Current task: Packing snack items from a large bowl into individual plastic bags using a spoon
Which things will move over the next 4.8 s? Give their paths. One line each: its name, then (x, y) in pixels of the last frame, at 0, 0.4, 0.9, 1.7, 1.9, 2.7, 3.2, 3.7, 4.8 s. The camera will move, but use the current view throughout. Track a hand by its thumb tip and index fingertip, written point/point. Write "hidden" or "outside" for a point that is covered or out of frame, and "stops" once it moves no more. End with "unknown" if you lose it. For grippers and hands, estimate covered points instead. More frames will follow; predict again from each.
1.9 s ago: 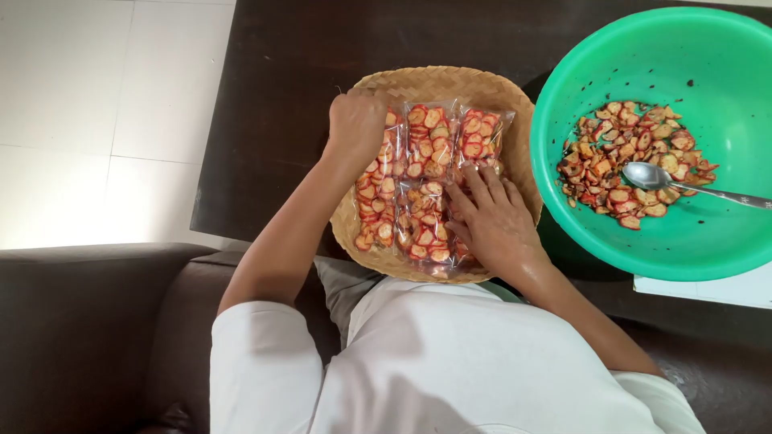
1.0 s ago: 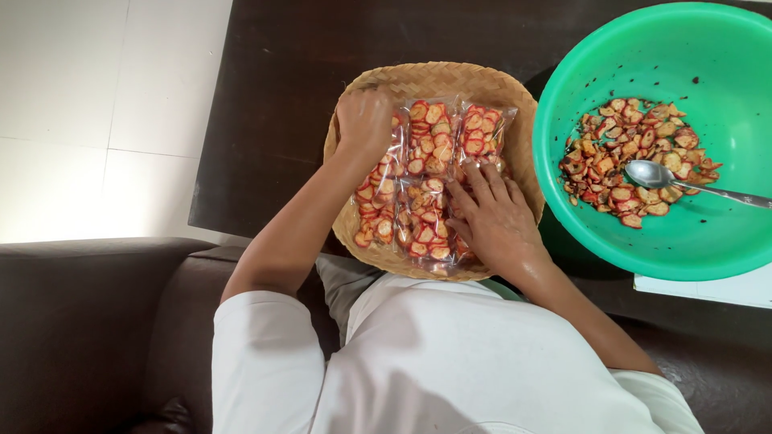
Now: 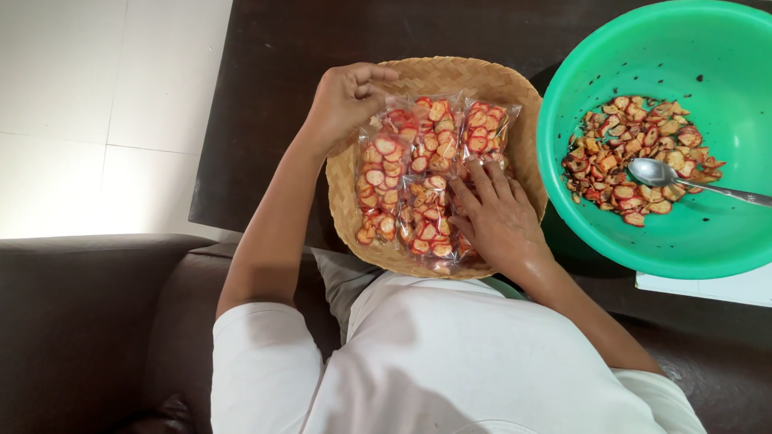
clear bag filled with red-edged crackers: (472, 212) (472, 212) (472, 212) (472, 212) (472, 212) (456, 217) (465, 180) (479, 189) (474, 169)
left hand: (385, 100)/(398, 78) (377, 110)/(393, 78) (386, 109)/(391, 90) (424, 190)/(407, 148) (382, 187)/(368, 147) (436, 247)/(422, 220) (458, 209)/(444, 171) (462, 214)/(462, 178) (455, 216)/(449, 177)
right hand: (452, 218)/(453, 177) (452, 219)/(453, 176) (453, 219)/(453, 177) (462, 227)/(465, 207) (464, 232)/(466, 214) (469, 231)/(477, 208) (470, 192)/(523, 147) (531, 150)/(518, 162) (475, 200)/(489, 181)

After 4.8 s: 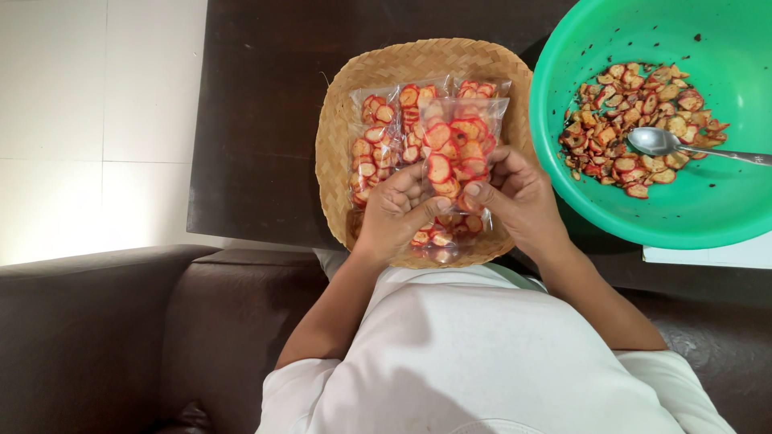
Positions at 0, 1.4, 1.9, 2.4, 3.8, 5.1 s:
clear bag filled with red-edged crackers: (460, 154) (469, 162) (471, 186) (466, 210) stops
clear bag filled with red-edged crackers: (432, 229) (432, 229) (432, 229) (416, 204) (440, 158) (437, 155)
left hand: (449, 204)/(439, 164) (447, 204)/(444, 168) (388, 179)/(363, 139) (395, 188)/(371, 139) (445, 201)/(423, 144) (444, 200)/(432, 167)
right hand: (467, 186)/(480, 165) (467, 170)/(480, 151) (470, 189)/(485, 134) (417, 254)/(421, 236) (456, 168)/(459, 159) (474, 150)/(465, 139)

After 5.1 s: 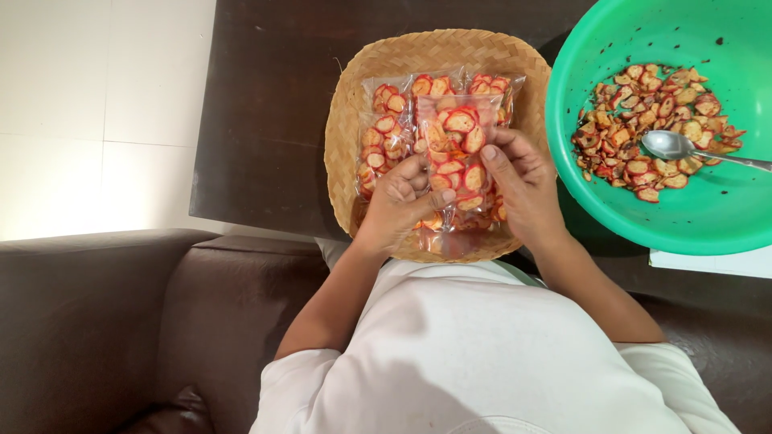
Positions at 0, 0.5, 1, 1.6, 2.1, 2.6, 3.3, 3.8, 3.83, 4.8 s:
clear bag filled with red-edged crackers: (456, 151) (455, 148) (454, 148) (454, 148) (453, 148) (452, 148) (454, 150) (450, 156) (448, 159) (439, 187)
left hand: (458, 197)/(447, 163) (459, 191)/(447, 159) (459, 191)/(447, 157) (460, 190)/(448, 158) (460, 191)/(448, 159) (461, 191)/(449, 159) (457, 189)/(446, 154) (440, 204)/(413, 139) (435, 198)/(405, 135) (376, 164)/(367, 108)
right hand: (491, 147)/(482, 136) (483, 153)/(482, 139) (483, 154)/(482, 141) (483, 154)/(482, 142) (482, 154)/(481, 142) (482, 155)/(481, 143) (464, 168)/(477, 144) (468, 169)/(495, 122) (462, 175)/(485, 138) (457, 206)/(456, 191)

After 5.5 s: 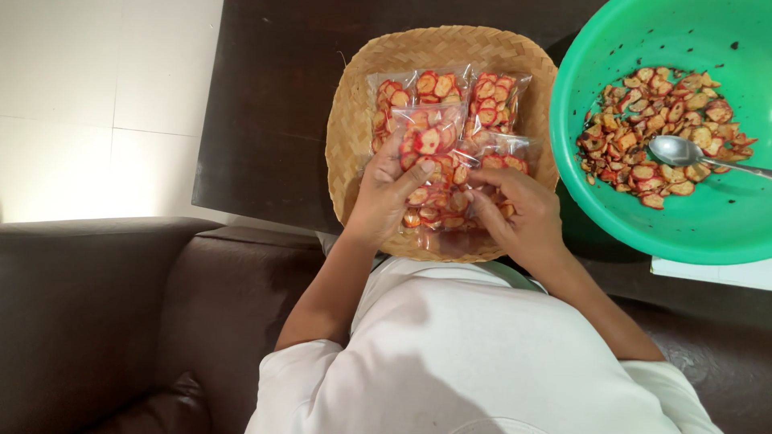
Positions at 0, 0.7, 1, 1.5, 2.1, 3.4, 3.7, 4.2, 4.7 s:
clear bag filled with red-edged crackers: (501, 172) (501, 172) (501, 172) (501, 172) (501, 172) (501, 172) (501, 172) (501, 172) (500, 145)
clear bag filled with red-edged crackers: (425, 145) (474, 144) (474, 158) (424, 169) (443, 174) (460, 173) (460, 173) (460, 173) (440, 138)
left hand: (430, 168)/(419, 126) (454, 187)/(426, 116) (454, 197)/(446, 154) (380, 166)/(353, 128) (378, 98)/(371, 88) (400, 108)/(372, 63) (434, 157)/(426, 125) (474, 223)/(519, 181) (462, 190)/(508, 144)
right hand: (470, 194)/(468, 177) (474, 155)/(494, 112) (480, 156)/(491, 131) (429, 165)/(458, 93) (447, 197)/(437, 167) (487, 220)/(480, 207) (542, 236)/(541, 227) (518, 229)/(519, 221) (496, 197)/(499, 196)

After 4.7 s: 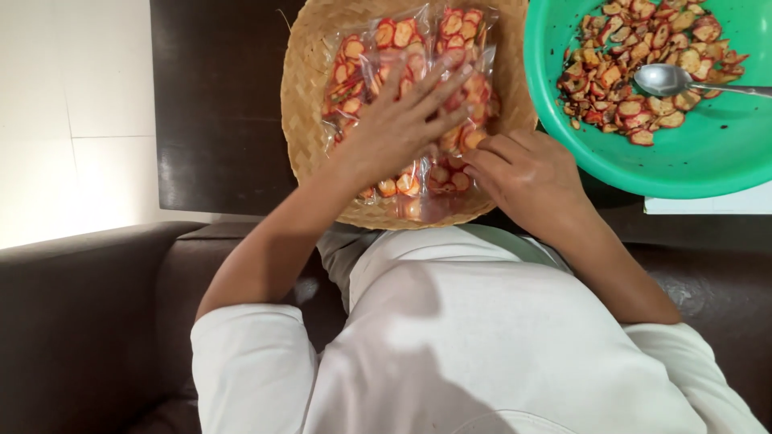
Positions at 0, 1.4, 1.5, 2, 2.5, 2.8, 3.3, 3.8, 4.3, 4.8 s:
woven bamboo basket: (408, 99) (408, 99) (408, 99) (408, 99) (408, 99) (408, 99) (408, 99) (408, 100) (397, 83) (419, 157)
clear bag filled with red-edged crackers: (468, 102) (445, 105) (445, 105) (442, 111) (445, 124) stops
clear bag filled with red-edged crackers: (404, 102) (367, 83) (366, 83) (365, 83) (384, 89) stops
empty clear plastic bag: hidden (441, 191) (440, 191) (440, 181) (475, 156) (466, 150) (478, 167) (571, 146) (602, 145) (558, 180)
left hand: (437, 155)/(478, 100) (385, 123)/(444, 92) (387, 122)/(443, 93) (394, 131)/(443, 91) (422, 108)/(460, 134) (452, 140)/(443, 81) (476, 161)/(487, 146) (462, 214)/(454, 203) (497, 219)/(466, 212) (588, 214)/(590, 150)
right hand: (470, 160)/(472, 159) (450, 177)/(447, 184) (450, 174)/(449, 182) (473, 165)/(482, 167) (524, 146)/(525, 143) (477, 173)/(473, 187) (492, 181)/(547, 111) (605, 134)/(616, 130) (655, 153)/(676, 151) (624, 219)/(637, 214)

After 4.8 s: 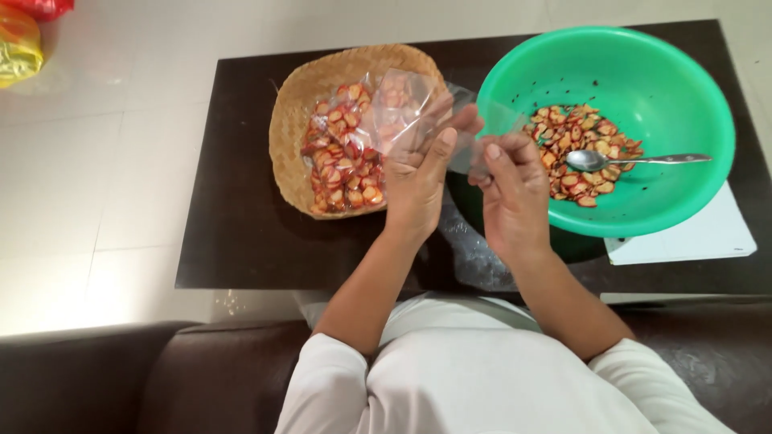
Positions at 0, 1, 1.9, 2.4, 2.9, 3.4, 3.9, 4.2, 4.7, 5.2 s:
empty clear plastic bag: (440, 123) (472, 169) (467, 176) (462, 168) (466, 168) (467, 174) (457, 171) (458, 172) (488, 168) (493, 190)
left hand: (458, 132)/(449, 97) (481, 176)/(467, 140) (468, 183)/(459, 148) (467, 181)/(452, 139) (471, 184)/(468, 144) (455, 178)/(456, 144) (458, 178)/(450, 150) (464, 181)/(459, 152) (487, 199)/(465, 148) (489, 218)/(457, 150)
right hand: (492, 147)/(502, 146) (506, 230)/(509, 208) (480, 245)/(491, 217) (474, 251)/(484, 215) (465, 259)/(478, 209) (476, 254)/(490, 223) (476, 263)/(485, 231) (473, 257)/(485, 216) (465, 257)/(478, 213) (465, 250)/(488, 199)

